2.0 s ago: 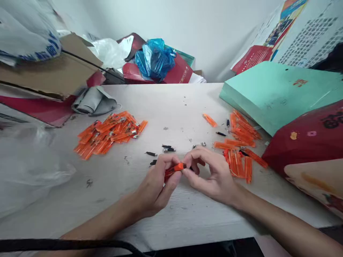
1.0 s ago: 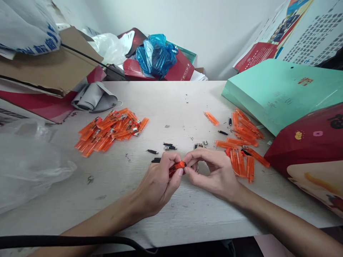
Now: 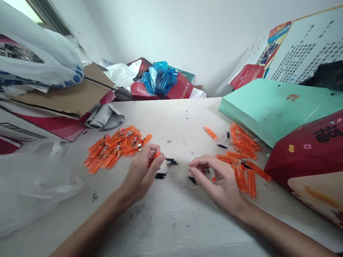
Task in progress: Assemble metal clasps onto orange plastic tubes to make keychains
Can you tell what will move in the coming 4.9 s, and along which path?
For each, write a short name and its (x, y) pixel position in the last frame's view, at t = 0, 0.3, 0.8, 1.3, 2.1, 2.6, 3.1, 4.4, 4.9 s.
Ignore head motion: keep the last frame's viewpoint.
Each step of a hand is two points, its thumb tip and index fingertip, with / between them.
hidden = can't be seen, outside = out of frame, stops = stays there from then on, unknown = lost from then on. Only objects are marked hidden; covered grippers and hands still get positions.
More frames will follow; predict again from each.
orange plastic tube with black tip: (155, 156) (113, 131) hidden hidden hidden hidden hidden hidden hidden
orange plastic tube: (211, 133) (211, 133) (211, 133) (210, 139) (181, 179) (152, 161) (154, 161) hidden (162, 162)
left hand: (161, 155)/(158, 158) (122, 132)/(118, 132) (119, 138)/(117, 138) (122, 137)/(118, 141) (187, 181)/(183, 173) (167, 161)/(155, 161) (166, 154)/(165, 148) unknown
right hand: (193, 172)/(190, 171) (198, 166)/(195, 170) (214, 141)/(214, 135) (212, 142)/(214, 141) (188, 184)/(183, 176) (181, 167)/(174, 162) (181, 170)/(174, 165) (182, 166)/(180, 166) (181, 164)/(183, 159)

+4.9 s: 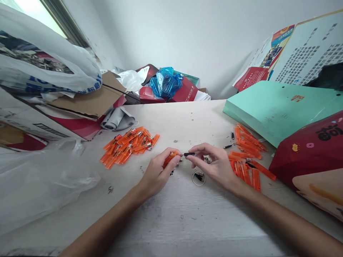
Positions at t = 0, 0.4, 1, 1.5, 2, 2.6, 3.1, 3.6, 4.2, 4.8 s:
orange plastic tube: (171, 157) (176, 162) (177, 164) (177, 165) (177, 165) (177, 165) (178, 165) (181, 164) stops
small black cylindrical insert: (189, 154) (185, 158) (184, 161) (184, 160) hidden hidden hidden hidden hidden hidden
left hand: (179, 156)/(179, 161) (183, 163)/(184, 163) (181, 166)/(184, 168) (182, 166)/(184, 168) (182, 167)/(183, 170) (183, 167)/(182, 172) (182, 168)/(183, 171) (180, 167)/(182, 169) (180, 168)/(182, 170) (180, 168)/(182, 171)
right hand: (188, 159)/(190, 155) (188, 161)/(189, 160) (185, 167)/(182, 162) (186, 165)/(185, 166) (187, 166)/(184, 165) (186, 166)/(185, 163) (188, 167)/(184, 165) (187, 168)/(186, 167) stops

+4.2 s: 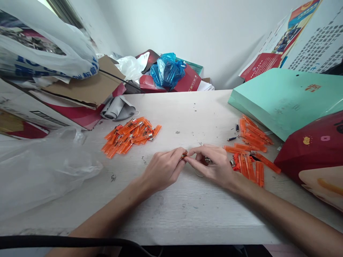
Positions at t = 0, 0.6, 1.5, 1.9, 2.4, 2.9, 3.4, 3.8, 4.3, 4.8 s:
orange plastic tube: (184, 155) (184, 155) (184, 155) (184, 154) (184, 155) (184, 154) (184, 154) (184, 155) (181, 154) (172, 153)
left hand: (182, 159)/(183, 161) (182, 159)/(184, 162) (182, 158)/(182, 161) (182, 158)/(182, 162) (181, 158)/(182, 163) (183, 157)/(183, 160) (183, 157)/(183, 159) (182, 158)/(183, 161) (182, 155)/(181, 160) (182, 152)/(170, 162)
right hand: (187, 159)/(188, 158) (188, 160)/(189, 159) (188, 158)/(189, 157) (188, 159)/(188, 159) (187, 159)/(187, 159) (188, 158)/(188, 156) (187, 158)/(187, 157) (187, 159)/(187, 158) (190, 153)/(192, 150) (210, 145)/(211, 149)

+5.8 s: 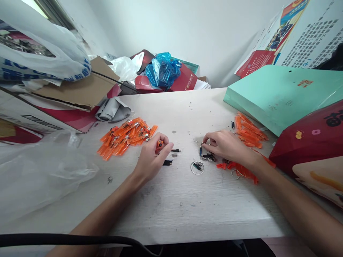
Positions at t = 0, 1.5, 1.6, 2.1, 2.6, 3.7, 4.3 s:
orange plastic tube: (159, 146) (156, 145) (151, 145) (152, 149) (164, 152) stops
left hand: (171, 144)/(167, 149) (173, 154)/(165, 151) (168, 158)/(160, 151) (163, 160)/(157, 161) (177, 158)/(172, 158) (181, 157)/(175, 158) (182, 157)/(175, 158)
right hand: (205, 144)/(207, 147) (230, 142)/(231, 145) (228, 147)/(230, 148) (236, 148)/(237, 152) (231, 152)/(234, 156) (233, 151)/(229, 155) (232, 152)/(230, 156)

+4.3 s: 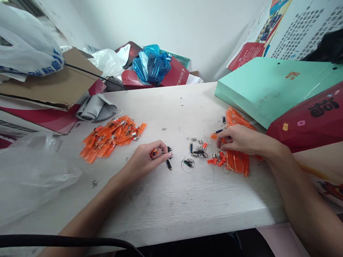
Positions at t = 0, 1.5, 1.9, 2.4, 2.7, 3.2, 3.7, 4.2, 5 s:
orange plastic tube: (155, 152) (155, 154) (155, 149) (163, 153) (167, 156) (173, 158) stops
tiny metal clasp piece: hidden hidden (211, 141) (180, 154) (181, 152) (180, 155) stops
left hand: (171, 155)/(165, 157) (171, 156)/(166, 158) (163, 151)/(165, 152) (166, 157)/(166, 159) (170, 160)/(175, 158) (178, 160)/(174, 166) (177, 159)/(181, 155) stops
right hand: (223, 148)/(220, 151) (214, 144)/(212, 147) (210, 141)/(217, 145) (180, 155)/(187, 160) (181, 153)/(187, 157) (180, 156)/(185, 162) stops

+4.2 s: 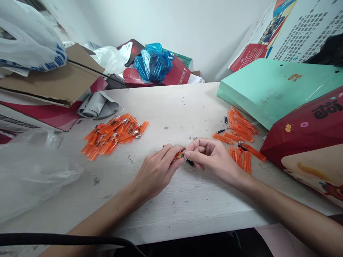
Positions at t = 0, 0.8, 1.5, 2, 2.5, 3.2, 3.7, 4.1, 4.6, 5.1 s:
tiny metal clasp piece: (183, 153) (184, 154) (184, 155) (183, 155) (183, 155) (184, 156) (184, 156) (184, 156) (184, 157) (183, 160)
left hand: (181, 159)/(183, 152) (181, 158)/(183, 152) (181, 158)/(183, 152) (181, 160)/(183, 153) (181, 160)/(182, 157) (181, 161)/(180, 161) (181, 162)/(179, 164) (180, 163)/(181, 164) (181, 164)/(182, 164) (181, 164)/(179, 169)
right hand: (186, 154)/(189, 160) (186, 155)/(189, 159) (187, 155)/(189, 158) (186, 155)/(188, 159) (185, 155)/(187, 160) (185, 156)/(189, 162) (185, 156)/(185, 159) (185, 154)/(187, 161) (184, 156)/(188, 164) (185, 162)/(188, 166)

